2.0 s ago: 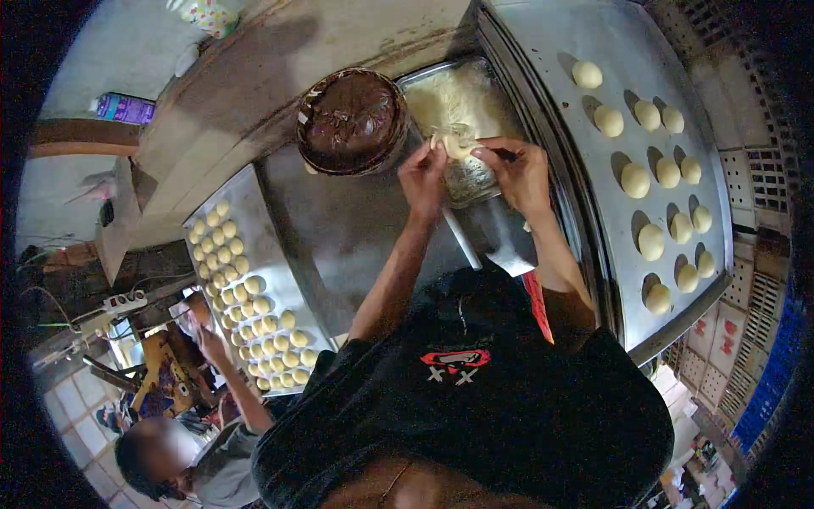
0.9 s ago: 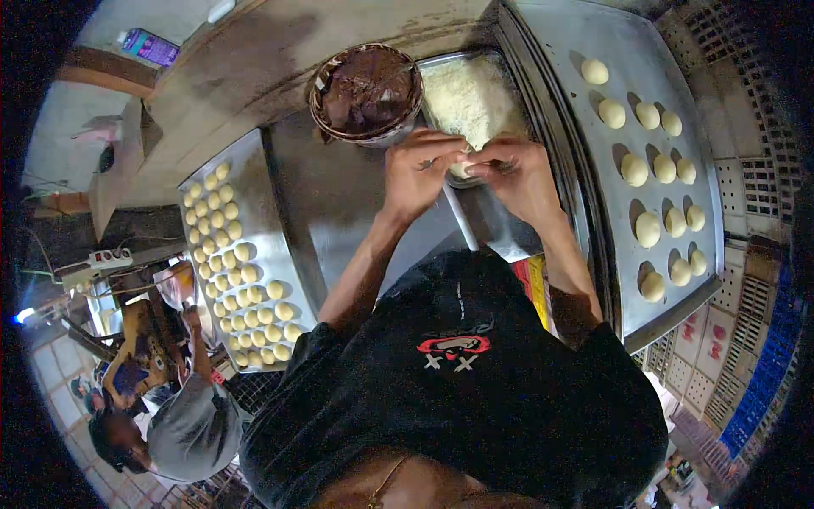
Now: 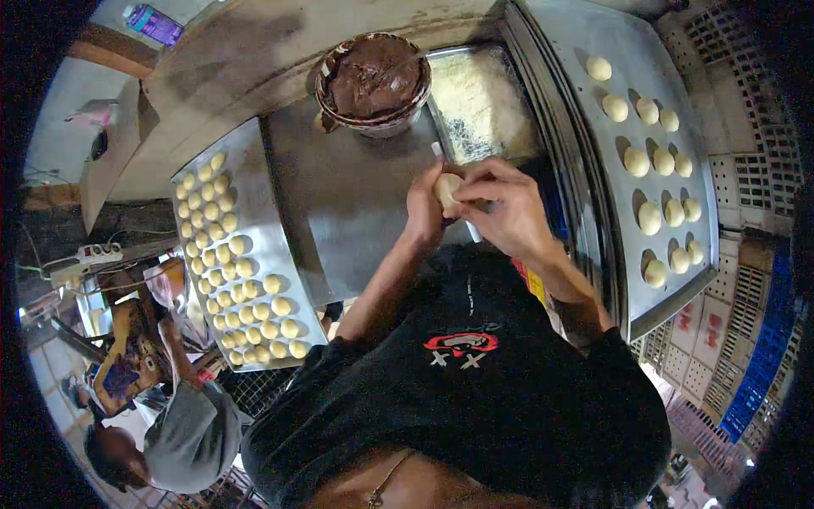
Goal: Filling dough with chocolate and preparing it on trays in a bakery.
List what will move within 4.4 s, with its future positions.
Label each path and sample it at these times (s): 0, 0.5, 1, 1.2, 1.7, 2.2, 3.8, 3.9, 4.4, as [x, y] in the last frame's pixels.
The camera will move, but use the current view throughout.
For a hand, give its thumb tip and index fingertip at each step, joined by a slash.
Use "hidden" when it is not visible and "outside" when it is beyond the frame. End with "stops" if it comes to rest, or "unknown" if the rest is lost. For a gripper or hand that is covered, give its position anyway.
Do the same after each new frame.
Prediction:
filled dough bun: [448, 190] [456, 201] [474, 211] [504, 187] [623, 79] [632, 71] stops
filled dough bun: hidden hidden hidden hidden hidden hidden [443, 146] [445, 146] [464, 121]
left hand: [424, 155]/[456, 165] [448, 159]/[474, 184] [462, 156]/[489, 177] [486, 139]/[535, 183] [490, 171]/[475, 145] [308, 162]/[295, 150] [429, 134]/[447, 132] [435, 133]/[450, 132] [468, 128]/[468, 120]
right hand: [458, 203]/[464, 191] [477, 212]/[468, 201] [497, 206]/[483, 196] [529, 183]/[520, 173] [613, 89]/[628, 71] [626, 29]/[649, 28] [448, 162]/[455, 153] [455, 158]/[463, 150] [472, 128]/[473, 113]

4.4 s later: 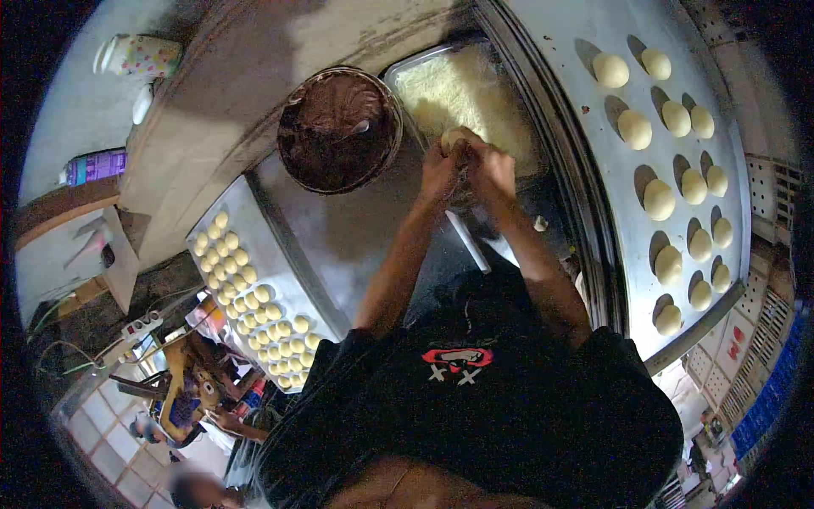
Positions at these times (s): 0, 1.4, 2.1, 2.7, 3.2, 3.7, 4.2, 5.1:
filled dough bun: [458, 143] [463, 155] [468, 214] [466, 259] [458, 297] [486, 324] [522, 334] [699, 97]
left hand: [463, 150]/[463, 137] [448, 156]/[450, 130] [456, 214]/[465, 180] [452, 243]/[468, 224] [440, 276]/[458, 255] [493, 274]/[504, 301] [520, 284]/[536, 291] [618, 239]/[607, 189]
right hand: [467, 153]/[466, 134] [486, 177]/[490, 155] [481, 218]/[478, 210] [480, 254]/[478, 236] [484, 304]/[486, 297] [502, 350]/[493, 347] [539, 354]/[536, 353] [689, 107]/[700, 81]

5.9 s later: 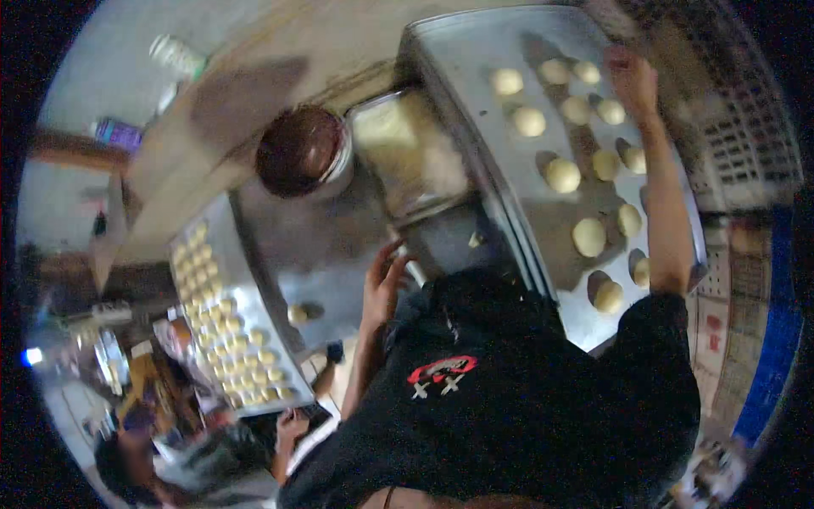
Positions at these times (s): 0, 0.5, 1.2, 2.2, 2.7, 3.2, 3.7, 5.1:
metal baking tray: [572, 159] [592, 176] [620, 185] [604, 421] [592, 427] [562, 477] outside outside
left hand: [406, 255]/[405, 239] [342, 306]/[332, 295] [444, 322]/[458, 300] [561, 361]/[574, 362] [578, 350]/[596, 338] [570, 440]/[571, 448] outside [640, 418]/[639, 413]
right hand: [631, 74]/[629, 63] [631, 264]/[645, 255] [668, 349]/[666, 342] [513, 503]/[516, 498] [514, 500]/[514, 495] outside outside outside

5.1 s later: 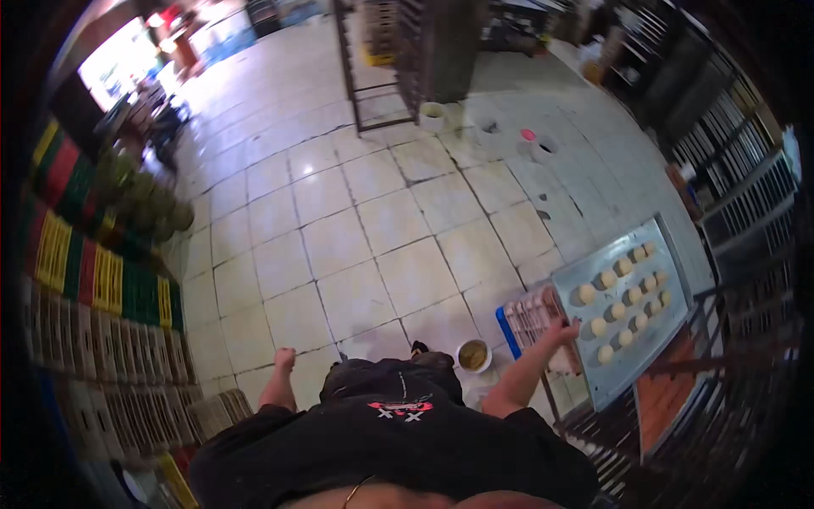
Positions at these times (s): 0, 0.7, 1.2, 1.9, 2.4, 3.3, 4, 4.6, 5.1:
left hand: [299, 351]/[297, 351] [324, 456]/[324, 455] [375, 446]/[387, 445] outside outside outside outside outside unknown
right hand: [568, 314]/[575, 316] [355, 332]/[354, 325] [250, 348]/[254, 338] [189, 480]/[181, 472] [189, 470]/[190, 466] outside outside unknown

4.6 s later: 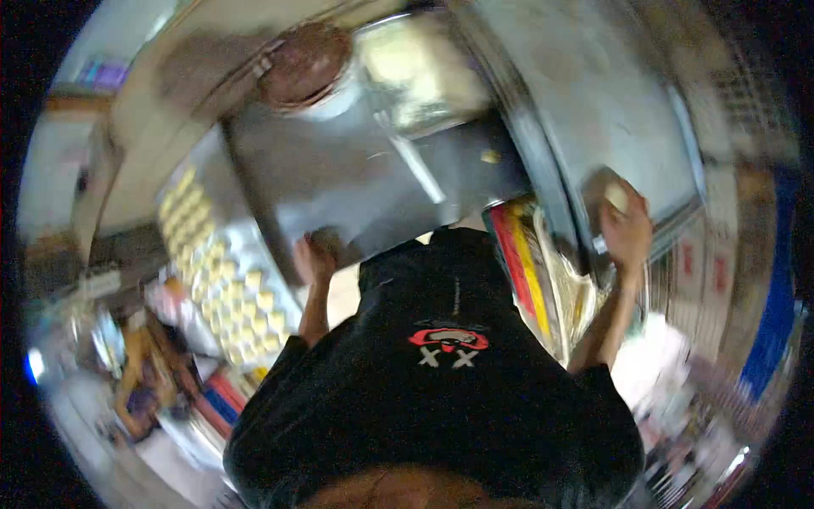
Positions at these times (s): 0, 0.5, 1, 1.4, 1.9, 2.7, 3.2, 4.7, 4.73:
white rolling pin: [411, 159] [411, 159] [399, 184] [355, 206] [326, 197] [319, 199] [257, 148] [329, 227] [328, 231]
pale dough piece: [271, 299] [276, 301] [281, 251] [331, 220] [331, 220] [336, 230] [242, 153] stops
pale dough piece: [253, 282] [253, 282] [277, 250] [347, 210] [347, 210] [351, 214] [266, 129] stops
left hand: [321, 247]/[310, 239] [278, 296]/[260, 297] [296, 244]/[281, 237] [346, 226]/[319, 204] [300, 181]/[275, 173] [345, 231]/[342, 221] [226, 173]/[211, 172] [320, 216]/[298, 199] [323, 227]/[303, 209]
right hand: [611, 200]/[625, 175] [445, 172]/[453, 159] [439, 202]/[445, 189] [412, 207]/[402, 193] [338, 161]/[337, 130] [369, 202]/[372, 199] [310, 149]/[303, 141] [354, 211]/[351, 182] [361, 221]/[355, 196]

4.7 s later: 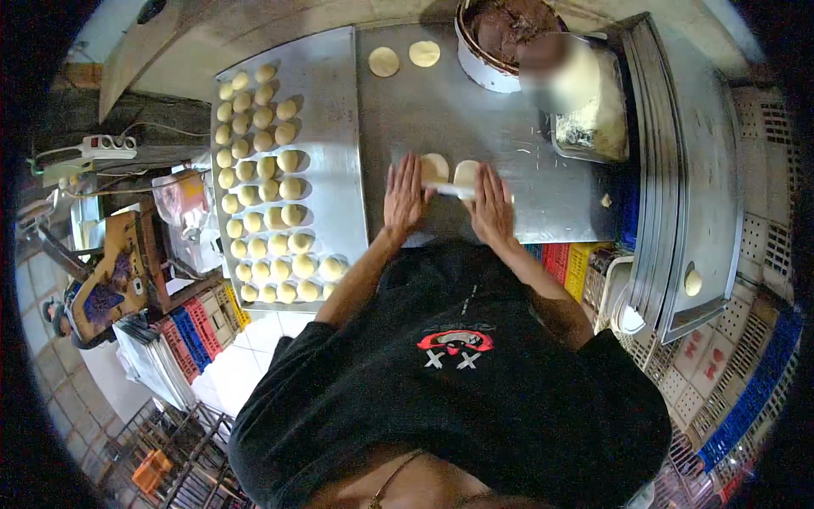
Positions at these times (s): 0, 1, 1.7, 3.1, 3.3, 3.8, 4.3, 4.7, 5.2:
white rolling pin: [453, 190] [432, 115] [509, 177] [462, 164] [458, 132] [436, 167] [499, 176] [458, 189] [455, 209]
pale dough piece: [285, 132] [285, 132] [453, 192] [448, 191] [420, 152] [383, 115] stops
pale dough piece: [286, 109] [286, 109] [479, 196] [471, 194] [463, 170] [435, 120] stops
pale dough piece: [291, 188] [291, 188] [291, 188] [291, 188] [291, 188] [368, 190] [445, 195] [437, 181] [437, 181]
pale dough piece: [289, 162] [289, 162] [289, 162] [289, 162] [289, 162] [285, 162] [475, 193] stops
left hand: [429, 181]/[416, 153] [356, 113]/[338, 99] [472, 205]/[475, 167] [442, 193]/[442, 185] [417, 165]/[413, 159] [302, 161]/[277, 159] [472, 207]/[464, 164] [438, 169]/[418, 139] [427, 218]/[420, 188]
right hand: [472, 194]/[481, 168] [464, 129]/[459, 120] [510, 206]/[519, 203] [475, 190]/[487, 190] [468, 163]/[479, 165] [471, 179]/[464, 168] [512, 207]/[518, 198] [475, 180]/[494, 153] [486, 223]/[486, 200]

